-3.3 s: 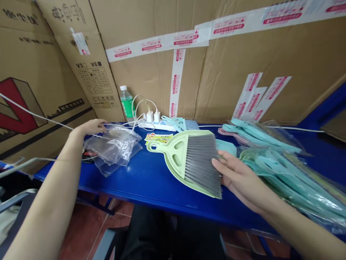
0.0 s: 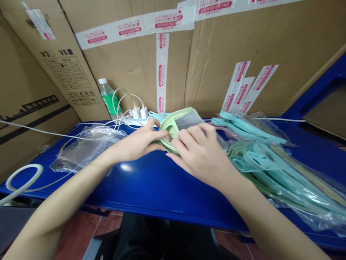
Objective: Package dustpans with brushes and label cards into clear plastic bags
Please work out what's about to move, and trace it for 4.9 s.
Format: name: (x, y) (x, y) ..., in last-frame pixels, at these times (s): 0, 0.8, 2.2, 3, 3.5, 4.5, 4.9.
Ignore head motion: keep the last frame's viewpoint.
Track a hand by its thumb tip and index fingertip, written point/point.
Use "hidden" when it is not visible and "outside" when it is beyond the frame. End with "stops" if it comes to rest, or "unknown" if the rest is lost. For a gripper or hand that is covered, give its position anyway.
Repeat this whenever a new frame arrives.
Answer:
green dustpan: (181, 124) (180, 136) (207, 137) (209, 140) (210, 141) (206, 141) (205, 141)
green brush with grey bristles: (177, 126) (165, 85) (175, 113) (176, 110) (177, 119) (184, 122) (184, 122)
left hand: (166, 146)/(167, 147) (155, 100)/(160, 104) (167, 116)/(167, 117) (167, 117)/(169, 116) (167, 123)/(170, 123) (176, 142)/(177, 137) (162, 126)/(167, 116)
right hand: (167, 150)/(169, 144) (172, 153)/(164, 152) (182, 151)/(178, 132) (185, 154)/(184, 142) (180, 155)/(185, 147) (185, 163)/(182, 148) (192, 162)/(180, 144)

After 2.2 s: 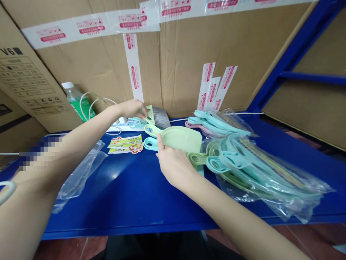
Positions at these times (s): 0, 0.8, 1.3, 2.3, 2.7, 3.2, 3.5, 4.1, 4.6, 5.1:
green dustpan: (180, 140) (181, 143) (183, 144) (179, 145) (178, 144) (176, 144) (168, 142) (156, 118) (153, 122) (153, 122)
green brush with grey bristles: (153, 116) (153, 114) (155, 123) (161, 126) (161, 126) (164, 122) (144, 100) (125, 86) (143, 119) (151, 180)
light blue dustpan stack: (162, 146) (162, 146) (162, 146) (162, 146) (162, 146) (162, 146) (160, 148) (153, 122) (152, 127) (150, 132)
bunch of light blue brushes: (139, 124) (139, 124) (139, 124) (139, 124) (139, 124) (155, 126) (134, 107) (93, 102) (118, 133) (146, 153)
left hand: (145, 121)/(146, 121) (144, 121)/(147, 121) (145, 127)/(149, 128) (153, 147)/(155, 142) (141, 131)/(146, 120) (142, 124)/(145, 119) (118, 111)/(120, 106) (97, 110)/(99, 106) (110, 129)/(116, 122) (125, 157)/(136, 150)
right hand: (160, 156)/(156, 136) (163, 160)/(163, 146) (158, 161)/(164, 151) (164, 169)/(161, 152) (170, 166)/(159, 149) (164, 168)/(158, 149) (156, 162)/(153, 149) (141, 137)/(143, 128) (141, 163)/(139, 149) (154, 225)/(156, 169)

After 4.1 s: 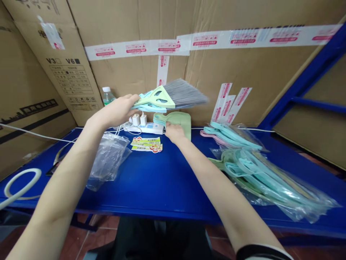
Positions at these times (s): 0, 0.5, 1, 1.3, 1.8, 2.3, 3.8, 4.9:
green brush with grey bristles: (168, 96) (175, 122) (175, 174) (176, 174) (188, 156) (193, 153) hidden (198, 151)
light blue dustpan stack: (177, 126) (176, 131) (174, 135) stops
bunch of light blue brushes: (159, 106) (165, 130) (174, 150) (175, 151) (178, 165) (183, 159) hidden (182, 165)
light blue dustpan: (264, 176) (264, 176) (264, 176) (264, 176) (264, 176) (264, 176) (192, 147) (134, 165)
light blue brush: (262, 170) (262, 170) (262, 170) (262, 170) (262, 170) (262, 170) (190, 143) (130, 161)
clear plastic bag: (287, 186) (287, 186) (287, 186) (287, 186) (287, 186) (287, 186) (198, 161) (139, 174)
yellow label card: hidden hidden hidden hidden hidden hidden (206, 138) (174, 147)
left hand: (139, 111)/(138, 108) (144, 127)/(148, 122) (150, 153)/(159, 149) (153, 161)/(163, 141) (168, 165)/(173, 154) (173, 154)/(179, 143) (168, 152)/(177, 141) (103, 176)/(109, 159)
right hand: (162, 138)/(164, 131) (163, 160)/(161, 148) (178, 210)/(178, 166) (168, 211)/(171, 168) (191, 177)/(178, 158) (185, 167)/(180, 150) (206, 170)/(196, 156) (172, 143)/(171, 147)

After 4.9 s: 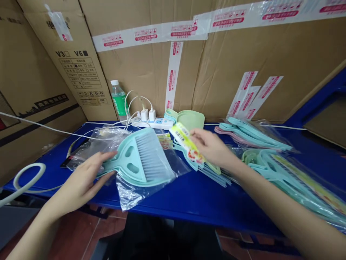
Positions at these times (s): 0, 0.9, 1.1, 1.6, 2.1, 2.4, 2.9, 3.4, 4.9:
light blue dustpan: (143, 162) (154, 159) (166, 165) (171, 169) (185, 162) (189, 151) (189, 155) (189, 147) (198, 139)
light blue brush: (139, 157) (150, 156) (160, 160) (164, 163) (177, 158) (182, 147) (180, 151) (186, 145) (228, 141)
clear plastic bag: (150, 172) (158, 170) (168, 173) (171, 176) (150, 179) (113, 152) (104, 147) stops
yellow label card: (187, 143) hidden hidden (153, 138) stops
left hand: (112, 171)/(118, 155) (125, 163)/(133, 149) (136, 163)/(152, 155) (142, 163)/(156, 156) (128, 163)/(144, 164) (91, 141)/(103, 145) (156, 159)/(159, 145) (168, 157)/(168, 149) (178, 137)/(175, 132)
right hand: (185, 139)/(183, 144) (170, 145)/(169, 145) (177, 147)/(177, 152) (184, 147)/(189, 155) (192, 141)/(195, 147) (200, 135)/(206, 141) (199, 135)/(199, 139) (176, 168)/(184, 170) (219, 138)/(233, 157)

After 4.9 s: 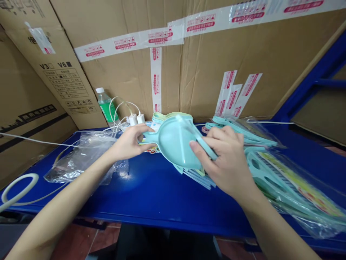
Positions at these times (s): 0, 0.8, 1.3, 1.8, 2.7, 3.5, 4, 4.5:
light blue dustpan: (177, 142) (180, 122) stops
light blue brush: (203, 143) (184, 137) (182, 145) (171, 147) (197, 154) (198, 148) stops
light blue dustpan: (276, 177) (276, 177) (276, 177) (276, 177) (276, 177) (276, 177) (313, 178) (308, 178)
light blue brush: (268, 169) (268, 169) (268, 169) (268, 169) (268, 169) (268, 169) (294, 168) (285, 167)
clear plastic bag: (297, 189) (297, 189) (297, 189) (297, 189) (297, 189) (297, 189) outside outside
yellow label card: (291, 179) (291, 179) (291, 179) (291, 179) (291, 179) (291, 179) outside outside
left hand: (156, 142)/(155, 137) (164, 120)/(166, 117) (174, 138)/(160, 143) (151, 134)/(147, 141) (176, 137)/(173, 142) (230, 121)/(234, 120) (277, 174)/(272, 162) (260, 167)/(269, 163)
right hand: (189, 141)/(204, 160) (182, 144)/(189, 161) (168, 157)/(173, 160) (207, 159)/(205, 155) (209, 150)/(204, 146) (247, 177)/(238, 156) (293, 175)/(276, 160) outside/(337, 177)

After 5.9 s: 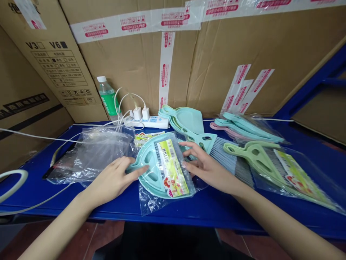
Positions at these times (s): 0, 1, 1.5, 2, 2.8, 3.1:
light blue dustpan: (163, 170) (163, 171) (130, 146) (121, 149) (171, 163) (176, 158)
light blue brush: (159, 165) (158, 168) (124, 144) (115, 147) (162, 159) (168, 152)
clear plastic bag: (169, 177) (163, 179) (135, 158) (127, 159) (172, 173) (174, 174)
yellow label card: (172, 168) (171, 167) (171, 121) hidden hidden hidden
left hand: (129, 171)/(146, 167) (130, 174)/(147, 169) (97, 165)/(114, 152) (89, 169)/(103, 155) (140, 169)/(155, 157) (139, 172)/(150, 157)
right hand: (180, 162)/(177, 147) (167, 154)/(178, 161) (175, 117)/(172, 120) unknown

